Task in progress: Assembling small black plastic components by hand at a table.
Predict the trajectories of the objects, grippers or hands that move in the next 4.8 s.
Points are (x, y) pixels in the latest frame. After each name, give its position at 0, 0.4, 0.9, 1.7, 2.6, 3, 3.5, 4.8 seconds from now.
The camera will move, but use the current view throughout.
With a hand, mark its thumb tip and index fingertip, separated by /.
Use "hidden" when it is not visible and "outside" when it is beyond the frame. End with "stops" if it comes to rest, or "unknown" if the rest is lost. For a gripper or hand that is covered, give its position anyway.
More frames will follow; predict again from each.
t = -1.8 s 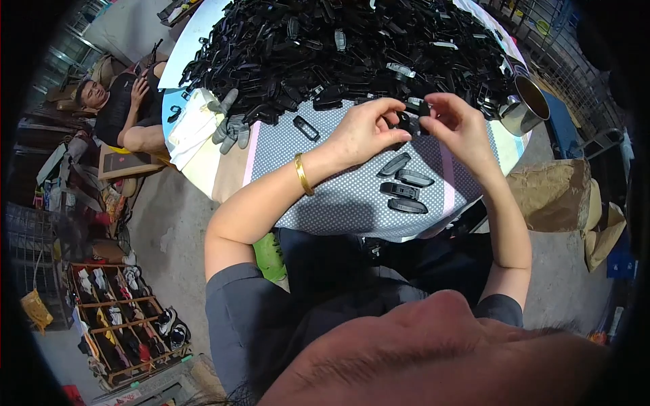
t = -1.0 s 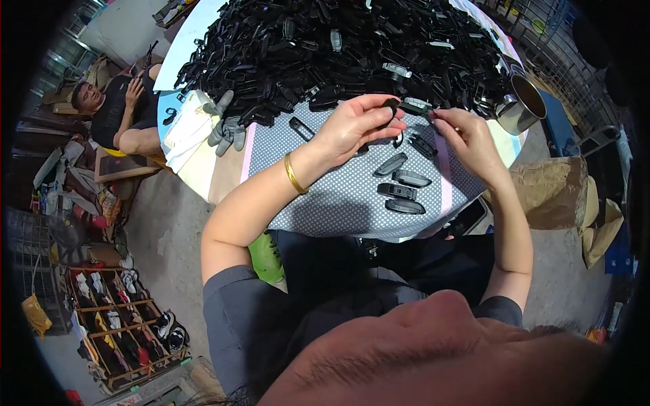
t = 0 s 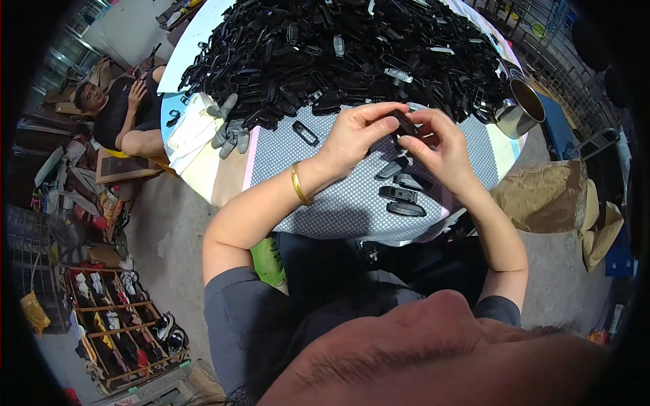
black plastic clip shell: (405, 124) (407, 125) (404, 176) (404, 176) (404, 176) (404, 176) hidden hidden
black plastic clip shell: hidden hidden (386, 134) (381, 113) (395, 112) (398, 124) (413, 162) (413, 162)
left hand: (393, 122)/(403, 109) (395, 134)/(404, 112) (392, 149)/(394, 129) (374, 122)/(378, 115) (391, 116)/(400, 103) (390, 121)/(401, 112) (356, 120)/(345, 103) (392, 123)/(396, 101)
right hand: (404, 140)/(408, 119) (408, 140)/(411, 129) (416, 162)/(421, 154) (424, 115)/(419, 103) (401, 126)/(411, 113) (391, 142)/(397, 133) (407, 147)/(402, 129) (412, 119)/(409, 110)

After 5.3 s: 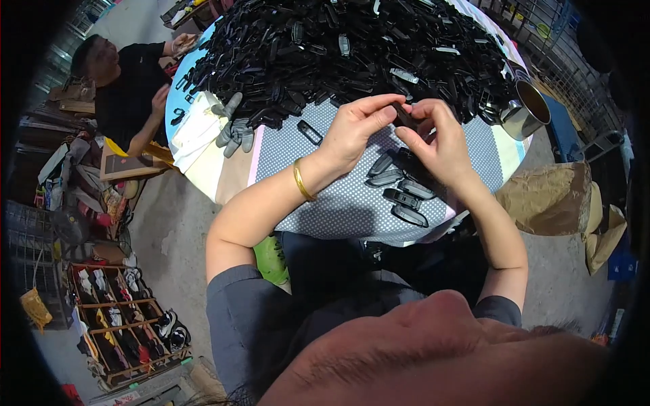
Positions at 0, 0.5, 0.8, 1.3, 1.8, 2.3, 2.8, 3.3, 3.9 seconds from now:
black plastic clip shell: (404, 117) (387, 123) (392, 153) stops
black plastic clip shell: hidden hidden (386, 111) (399, 119) (404, 115) (409, 123) (383, 125) (377, 161) (377, 161)
black plastic clip shell: hidden hidden hidden (357, 88) (357, 88) (357, 88) (357, 88) (360, 91) (384, 104)
left hand: (392, 114)/(401, 101) (397, 134)/(401, 121) (387, 123)/(387, 108) (399, 132)/(395, 116) (396, 125)/(399, 104) (396, 118)/(407, 106) (393, 135)/(392, 120) (356, 98)/(360, 84) (389, 108)/(394, 104)
right hand: (405, 129)/(412, 112) (417, 133)/(419, 120) (416, 136)/(418, 127) (430, 114)/(427, 92) (410, 129)/(413, 112) (400, 137)/(407, 121) (420, 136)/(412, 114) (425, 139)/(413, 114) (430, 123)/(422, 102)

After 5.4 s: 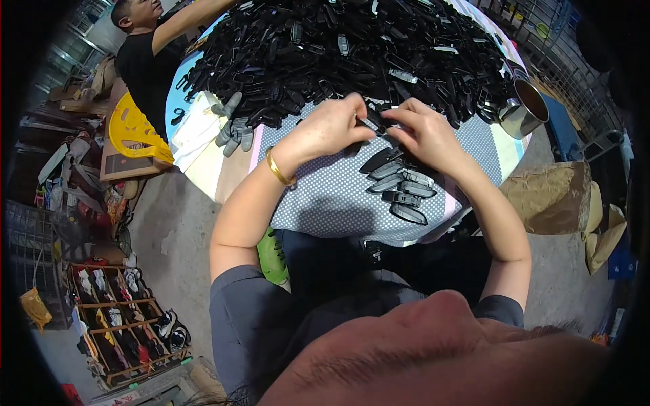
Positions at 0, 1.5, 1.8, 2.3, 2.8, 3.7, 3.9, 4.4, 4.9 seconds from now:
black plastic clip shell: (353, 145) (364, 156) (364, 156) (364, 156) hidden hidden hidden hidden hidden
black plastic clip shell: (372, 122) (396, 118) (398, 116) (405, 120) (381, 155) (385, 151) stops
black plastic clip shell: hidden hidden hidden hidden hidden (385, 118) (395, 124) (413, 120) (416, 124)
left hand: (371, 132)/(360, 123) (387, 117)/(395, 112) (395, 122)/(405, 108) (393, 114)/(405, 107) (394, 144)/(393, 138) (385, 127)/(385, 115) (393, 132)/(394, 111) (405, 124)/(408, 106) (406, 118)/(415, 107)
right hand: (392, 135)/(387, 116) (412, 124)/(408, 117) (411, 124)/(412, 114) (399, 139)/(404, 123) (409, 146)/(414, 136) (414, 148)/(414, 134) (427, 126)/(422, 112) (421, 124)/(416, 115) (408, 137)/(412, 129)

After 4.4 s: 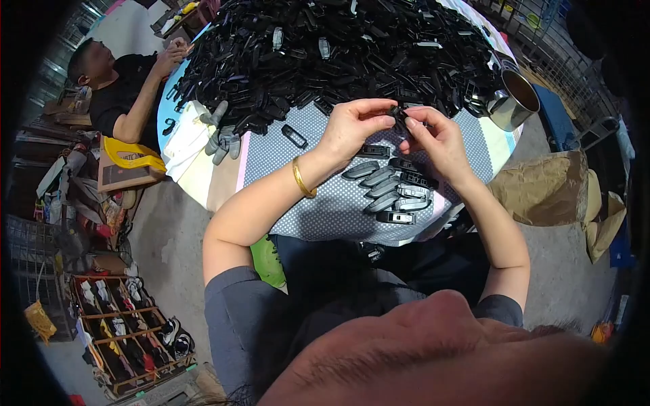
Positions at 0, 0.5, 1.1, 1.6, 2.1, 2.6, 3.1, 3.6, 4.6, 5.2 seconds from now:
black plastic clip shell: (398, 118) (400, 122) (392, 155) (387, 153) stops
black plastic clip shell: hidden hidden hidden (388, 116) (381, 108) (400, 115) (402, 108) (397, 116) (387, 145) (387, 145)
black plastic clip shell: hidden hidden hidden hidden hidden hidden hidden hidden (393, 123) (407, 114)
left hand: (390, 123)/(393, 104) (390, 117)/(399, 105) (408, 151)/(408, 144) (385, 124)/(391, 110) (393, 124)/(394, 104) (393, 124)/(400, 106) (394, 111)/(401, 96) (393, 111)/(402, 101) (394, 131)/(397, 116) (397, 118)/(402, 103)
right hand: (407, 122)/(402, 112) (393, 136)/(398, 127) (429, 119)/(429, 107) (406, 137)/(419, 121) (419, 118)/(417, 105) (415, 111)/(408, 110) (402, 122)/(406, 114) (402, 127)/(405, 119) (422, 106)/(418, 94) (415, 113)/(413, 112)

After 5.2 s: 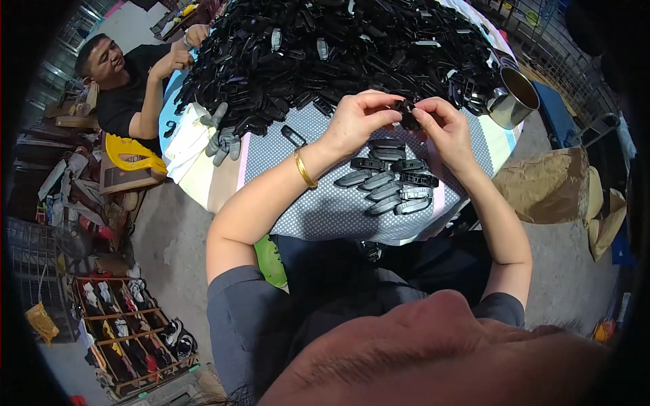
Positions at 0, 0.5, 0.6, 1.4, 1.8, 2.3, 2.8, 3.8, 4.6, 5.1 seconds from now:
black plastic clip shell: (406, 114) (403, 108) (404, 113) (396, 155) (394, 154) (394, 154) (394, 154) (394, 154) hidden hidden
black plastic clip shell: hidden hidden hidden hidden (382, 102) (410, 122) (404, 108) (391, 133) (384, 159) (384, 159)
left hand: (396, 117)/(401, 102) (395, 110)/(402, 96) (393, 108)/(403, 99) (407, 156)/(407, 143) (384, 112)/(382, 95) (407, 129)/(410, 113) (394, 116)/(397, 98) (397, 136)/(397, 121) (393, 143)/(394, 131) (389, 121)/(391, 100)
right hand: (414, 113)/(412, 111) (405, 117)/(410, 108) (399, 128)/(403, 113) (429, 132)/(425, 120) (420, 114)/(417, 103) (432, 100)/(430, 72) (410, 123)/(415, 111) (430, 122)/(433, 108) (428, 103)/(431, 88) (449, 116)/(452, 110)

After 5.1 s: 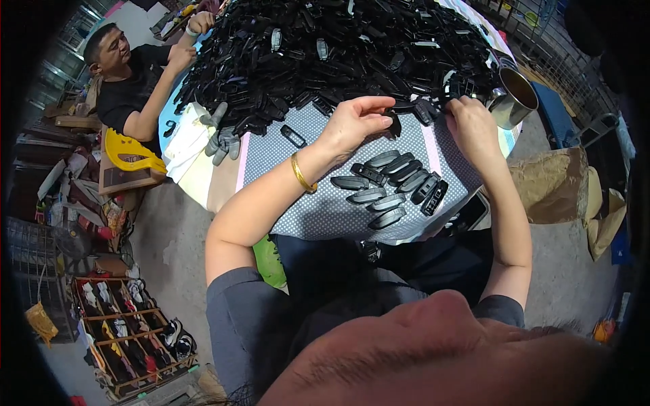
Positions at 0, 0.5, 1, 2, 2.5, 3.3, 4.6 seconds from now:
black plastic clip shell: (392, 122) (402, 118) (407, 118) (402, 127) (391, 135) (372, 150) hidden
black plastic clip shell: hidden hidden hidden hidden (404, 130) (404, 116) (377, 149)
left hand: (389, 121)/(391, 100) (394, 123)/(399, 103) (392, 110)/(401, 96) (399, 137)/(398, 120) (393, 140)/(396, 131) (393, 116)/(405, 102) (391, 132)/(392, 125)
right hand: (448, 116)/(451, 110) (414, 122)/(406, 114) (398, 136)/(402, 125) (409, 140)/(409, 114) (430, 120)/(425, 108) (415, 117)/(407, 109) (448, 98)/(450, 81)

